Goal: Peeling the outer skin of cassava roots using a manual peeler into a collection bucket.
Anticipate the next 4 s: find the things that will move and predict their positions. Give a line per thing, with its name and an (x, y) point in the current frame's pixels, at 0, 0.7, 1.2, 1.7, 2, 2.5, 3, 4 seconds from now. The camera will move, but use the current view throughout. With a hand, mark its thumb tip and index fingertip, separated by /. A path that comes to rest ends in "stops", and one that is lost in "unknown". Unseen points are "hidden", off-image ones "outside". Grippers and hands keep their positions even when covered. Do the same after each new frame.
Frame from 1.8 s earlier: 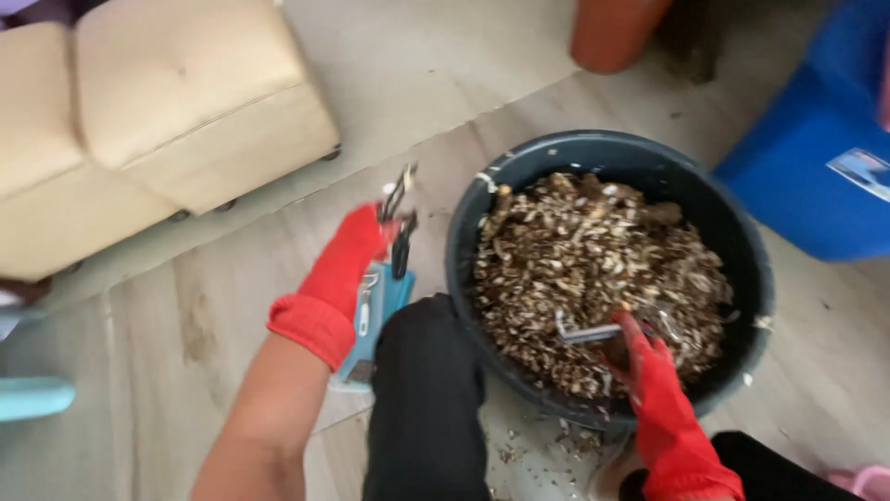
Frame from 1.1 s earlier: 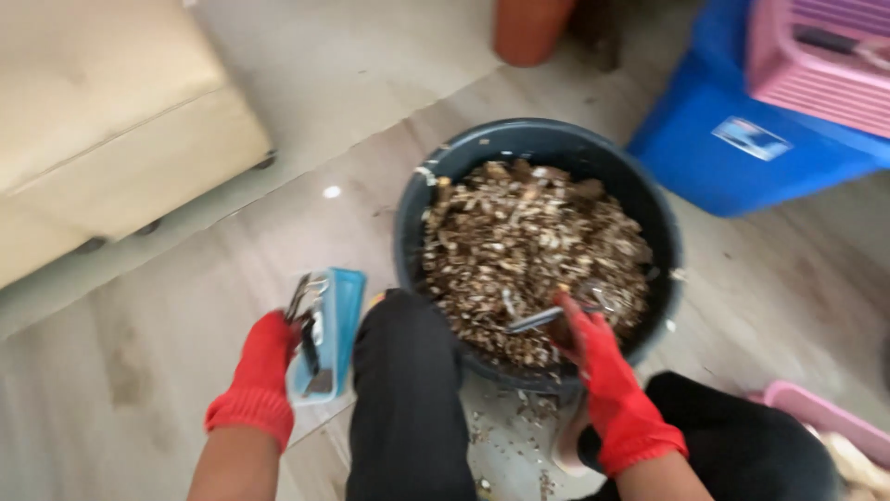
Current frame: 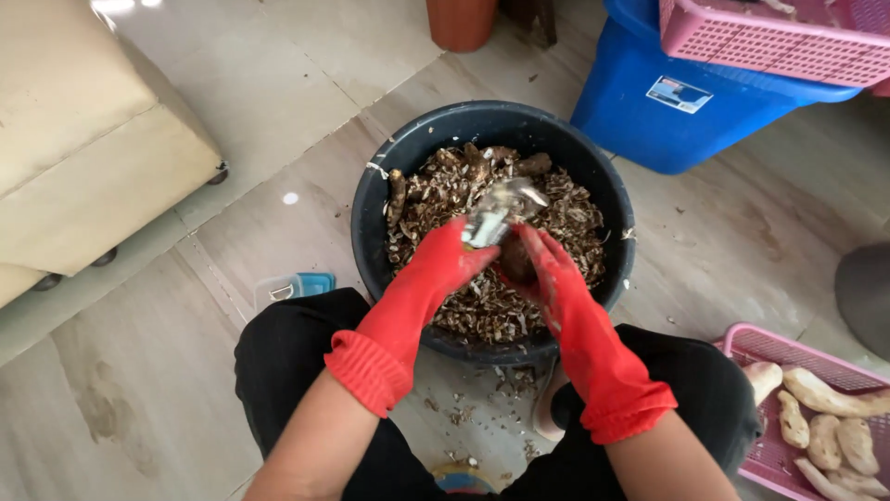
cassava root: (516, 255) (515, 248) (531, 196) (528, 204) (527, 203) (543, 197) (539, 204) (553, 203)
silver metal peeler: (520, 202) (494, 241) (468, 279) stops
yellow-handled peeler: (481, 234) (465, 241) (488, 160) (500, 158) (509, 165) (533, 154) (539, 167) (558, 180)
left hand: (502, 252)/(476, 227) (465, 229)/(461, 222) (520, 188)/(488, 120) (526, 186)/(491, 124) (522, 184)/(509, 155) (513, 174)/(518, 133) (557, 223)/(527, 133) (563, 223)/(546, 153)
right hand: (520, 236)/(521, 232) (528, 231)/(521, 238) (516, 225)/(523, 178) (509, 227)/(515, 181) (509, 225)/(521, 180) (560, 166)/(562, 154) (551, 181)/(538, 191) (578, 197)/(554, 212)

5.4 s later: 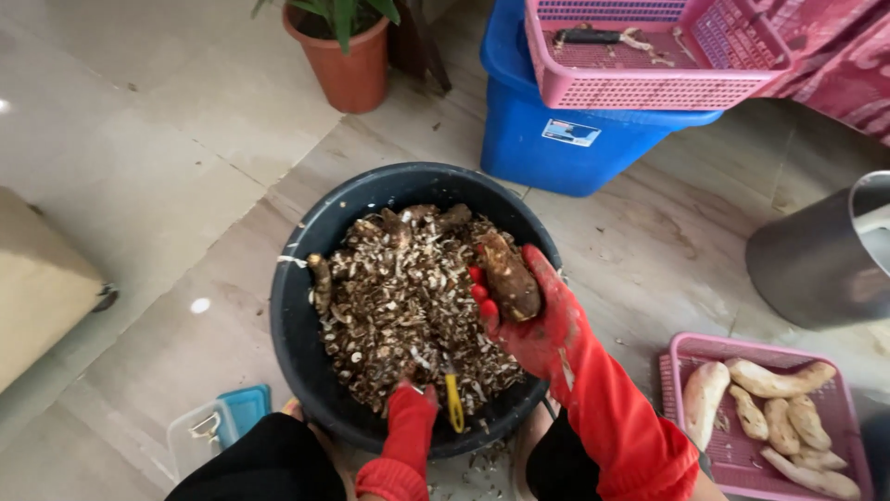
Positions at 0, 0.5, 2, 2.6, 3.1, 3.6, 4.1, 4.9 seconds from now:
cassava root: (508, 276) (515, 277) (485, 292) (485, 280) (475, 276) (477, 281) (467, 295) (465, 312)
silver metal peeler: (413, 385) (403, 386) (451, 311) (453, 343) (438, 370) (449, 352) (396, 288) (435, 337)
left hand: (432, 382)/(405, 382) (404, 376)/(401, 379) (425, 310)/(437, 273) (455, 340)/(447, 301) (434, 310)/(461, 333) (433, 319)/(457, 321) (389, 265)/(377, 262) (435, 285)/(408, 300)
right hand: (526, 248)/(485, 254) (542, 246)/(485, 250) (505, 247)/(475, 243) (485, 263)/(475, 237) (481, 269)/(467, 238) (485, 270)/(463, 240) (482, 263)/(467, 270) (462, 285)/(451, 285)

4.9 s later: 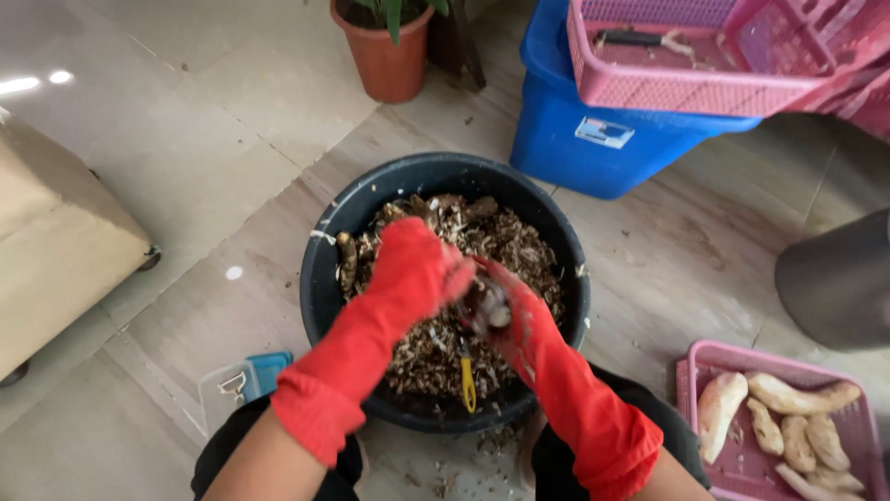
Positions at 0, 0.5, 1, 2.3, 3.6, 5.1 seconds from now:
cassava root: (489, 298) (490, 295) (493, 295) (509, 293) (497, 301) (483, 280)
silver metal peeler: (476, 292) (471, 282) (478, 300) (405, 234) (465, 285) (439, 261)
left hand: (466, 264)/(439, 277) (467, 262)/(440, 267) (469, 272)/(444, 278) (391, 216)/(380, 214) (465, 258)/(439, 268) (430, 251)/(408, 261)
right hand: (489, 271)/(478, 272) (497, 265)/(483, 259) (501, 263)/(483, 255) (519, 267)/(499, 254) (500, 271)/(482, 267) (449, 321)/(471, 261)

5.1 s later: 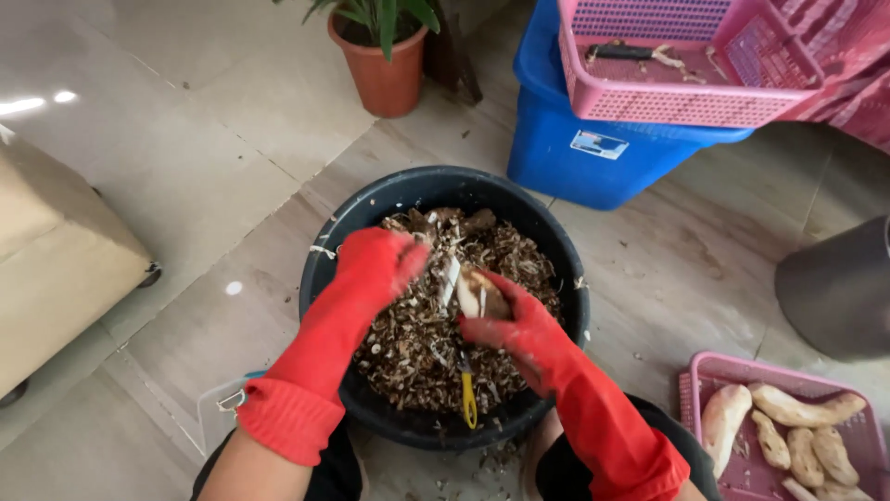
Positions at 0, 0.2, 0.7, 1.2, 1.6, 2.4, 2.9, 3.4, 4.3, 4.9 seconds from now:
cassava root: (481, 295) (483, 301) (478, 315) (482, 309) (475, 309) (479, 301) (484, 297) (480, 304) stops
silver metal peeler: (438, 276) (447, 279) (402, 252) (447, 295) (416, 249) (469, 298) (415, 259) (457, 285) (432, 271) (427, 259)
left hand: (429, 266)/(407, 276) (432, 254)/(409, 259) (437, 251)/(419, 270) (399, 238)/(382, 253) (403, 241)/(378, 251) (460, 271)/(433, 275) (447, 258)/(431, 281) (461, 262)/(473, 267) (450, 279)/(429, 262) (421, 238)/(396, 251)
right hand: (448, 336)/(469, 276) (453, 339)/(474, 282) (466, 355)/(472, 297) (465, 352)/(469, 296) (457, 340)/(468, 292) (484, 326)/(516, 241) (489, 321)/(517, 237) (441, 349)/(457, 280) (477, 360)/(474, 293) (489, 341)/(478, 289)

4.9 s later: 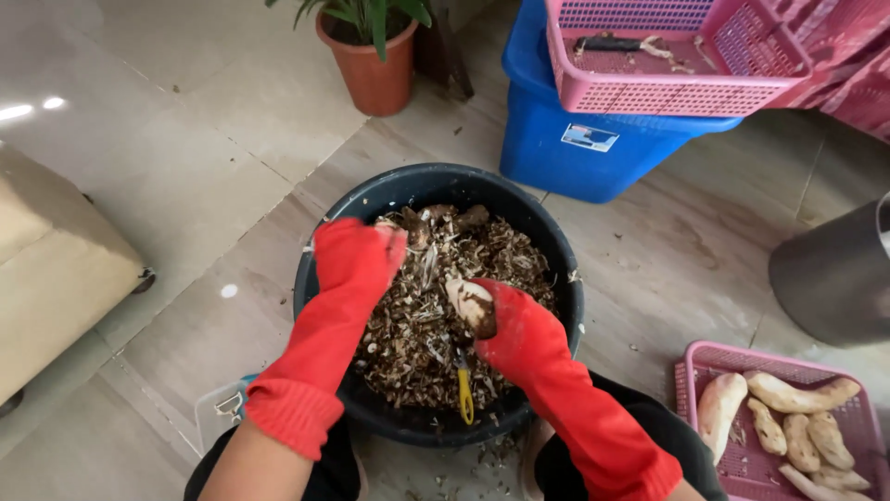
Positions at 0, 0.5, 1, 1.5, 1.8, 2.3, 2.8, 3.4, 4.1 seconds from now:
cassava root: (473, 305) (473, 298) (478, 300) (507, 264) (518, 257) (532, 252) (520, 264) (544, 261) (549, 262)
silver metal peeler: (419, 257) (455, 286) (457, 287) (454, 261) (499, 256) (508, 280) (495, 293) (519, 272) (528, 320)
left hand: (412, 236)/(387, 250) (450, 273)/(425, 280) (449, 264)/(435, 288) (441, 260)/(449, 274) (508, 282)/(495, 280) (509, 309)/(502, 318) (499, 317)/(488, 312) (536, 301)/(518, 303) (532, 343)/(521, 342)
right hand: (482, 339)/(470, 286) (490, 331)/(479, 276) (490, 333)/(481, 280) (522, 244)/(506, 256) (530, 233)/(519, 235) (545, 228)/(524, 231) (532, 241)/(516, 242) (563, 223)/(533, 224) (566, 230)/(542, 225)

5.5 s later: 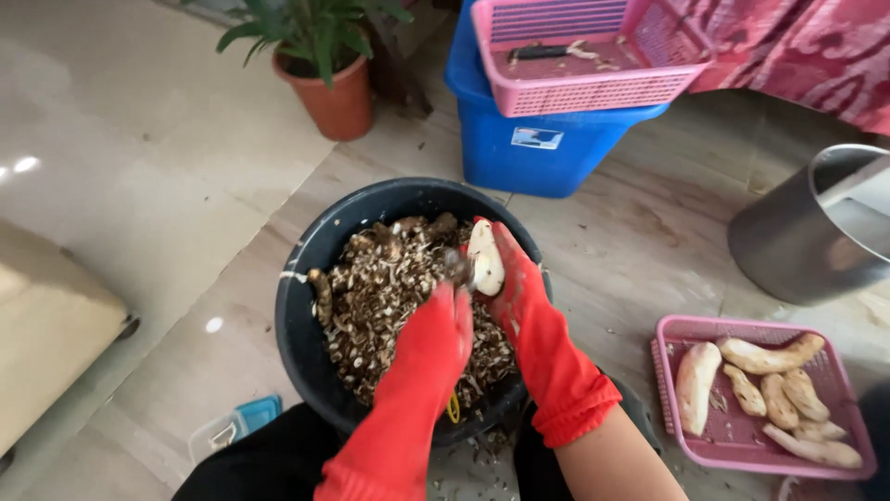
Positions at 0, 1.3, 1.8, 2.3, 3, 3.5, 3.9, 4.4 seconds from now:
cassava root: (485, 257) (505, 256) (511, 255) (496, 242) (496, 244) (496, 242) (484, 266) (493, 257)
silver metal peeler: (456, 274) (492, 308) (493, 309) (467, 264) (478, 252) (472, 237) (465, 288) (476, 278)
left hand: (465, 294)/(458, 311) (496, 329)/(487, 330) (499, 331)/(488, 331) (474, 282)/(474, 289) (482, 272)/(471, 278) (480, 256)/(465, 261) (479, 313)/(467, 324) (483, 297)/(472, 308)
right hand: (499, 226)/(483, 224) (526, 223)/(509, 218) (536, 223)/(516, 214) (509, 232)/(507, 230) (499, 218)/(492, 218) (501, 213)/(479, 218) (500, 235)/(478, 248) (500, 227)/(491, 224)

